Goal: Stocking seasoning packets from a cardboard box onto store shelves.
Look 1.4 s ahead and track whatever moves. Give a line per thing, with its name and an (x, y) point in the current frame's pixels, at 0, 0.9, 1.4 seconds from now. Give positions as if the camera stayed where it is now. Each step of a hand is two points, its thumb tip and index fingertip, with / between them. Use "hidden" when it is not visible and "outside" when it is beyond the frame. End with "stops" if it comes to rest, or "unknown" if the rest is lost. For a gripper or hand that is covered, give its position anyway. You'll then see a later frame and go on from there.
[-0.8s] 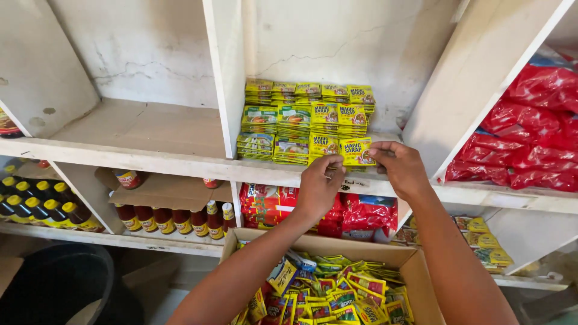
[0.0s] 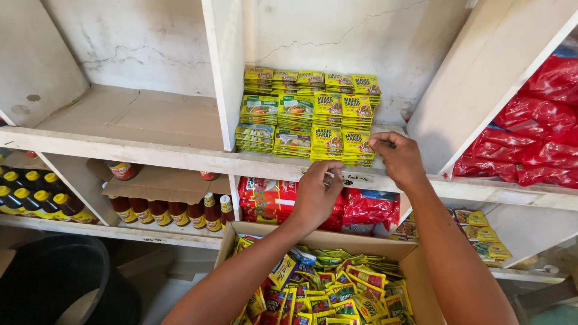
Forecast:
left hand: (339, 178)/(340, 165) (343, 277)/(343, 276) (339, 303)/(340, 298)
right hand: (371, 143)/(370, 140) (348, 272)/(349, 274) (370, 306)/(360, 299)

